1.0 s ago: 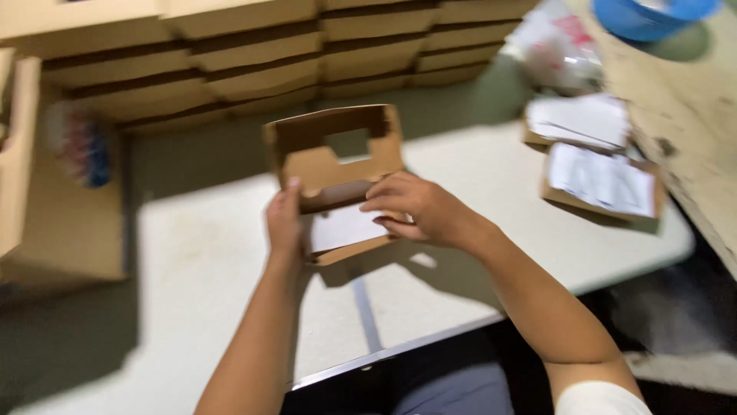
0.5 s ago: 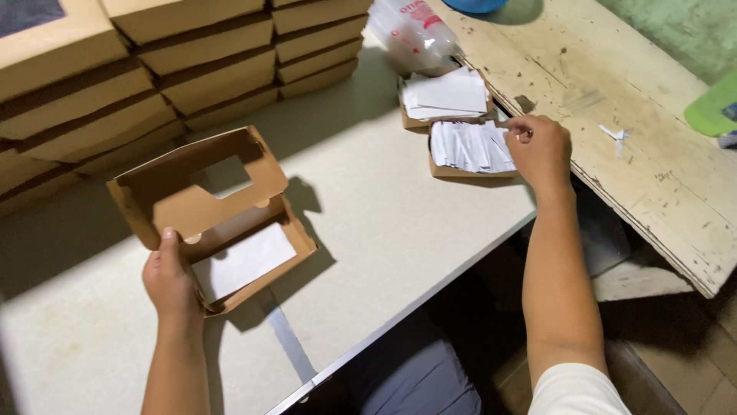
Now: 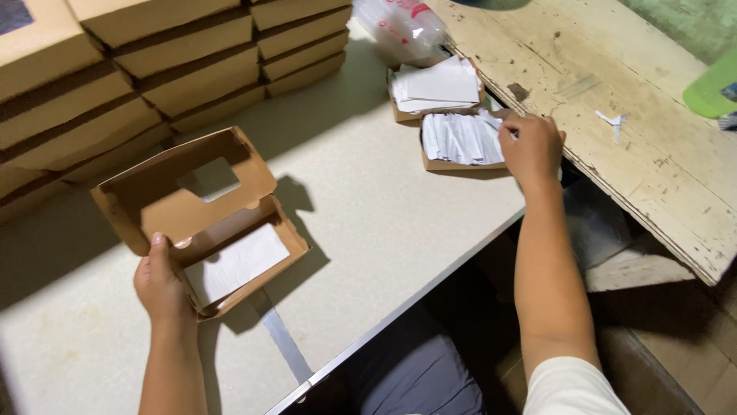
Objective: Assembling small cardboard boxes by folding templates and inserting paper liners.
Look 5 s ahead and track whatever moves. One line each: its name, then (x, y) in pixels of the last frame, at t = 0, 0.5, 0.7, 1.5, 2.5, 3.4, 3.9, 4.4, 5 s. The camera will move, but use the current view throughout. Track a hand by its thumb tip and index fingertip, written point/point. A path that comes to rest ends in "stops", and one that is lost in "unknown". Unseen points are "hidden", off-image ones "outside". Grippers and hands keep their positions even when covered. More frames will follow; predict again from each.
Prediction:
brown cardboard box with window lid: (207, 226) (209, 228) (207, 226) (208, 217) (233, 228) (225, 237) (228, 244) (200, 216) (184, 203)
white rectangular paper liner: (237, 264) (232, 264) (223, 269) (223, 261) hidden hidden hidden hidden hidden
narrow white paper strip: hidden (265, 195) (246, 250) (253, 241) hidden hidden hidden hidden hidden
left hand: (160, 237)/(172, 249) (149, 236)/(168, 254) (147, 234)/(168, 250) (129, 239)/(124, 224) (171, 292)/(164, 230) (195, 243)/(181, 225) (173, 239)/(169, 234) (223, 268)/(203, 237) (205, 247)/(192, 227)
right hand: (505, 127)/(500, 127) (291, 198)/(273, 195) (260, 236)/(257, 238) (259, 174)/(252, 154) (295, 197)/(274, 187) (238, 282)/(222, 211) (237, 265)/(212, 217) (219, 235)/(216, 187) (230, 237)/(201, 214)

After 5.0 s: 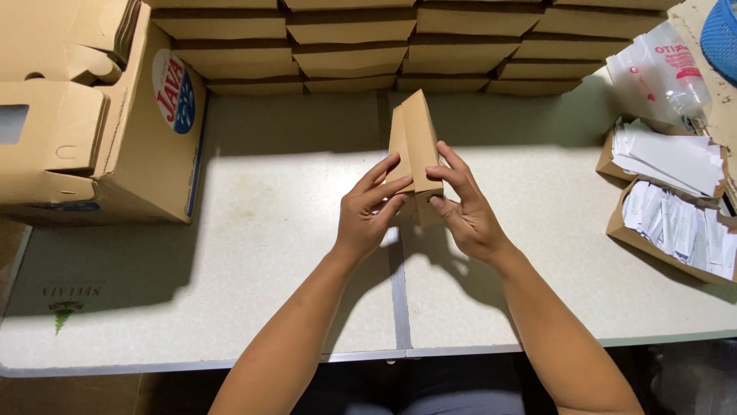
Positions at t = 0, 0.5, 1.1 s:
brown cardboard box with window lid: (417, 152) (406, 164) (405, 150)
left hand: (406, 195)/(410, 174) (357, 161)/(349, 149) (349, 162)/(347, 160)
right hand: (434, 199)/(425, 168) (420, 223)/(411, 217) (460, 171)/(469, 140)

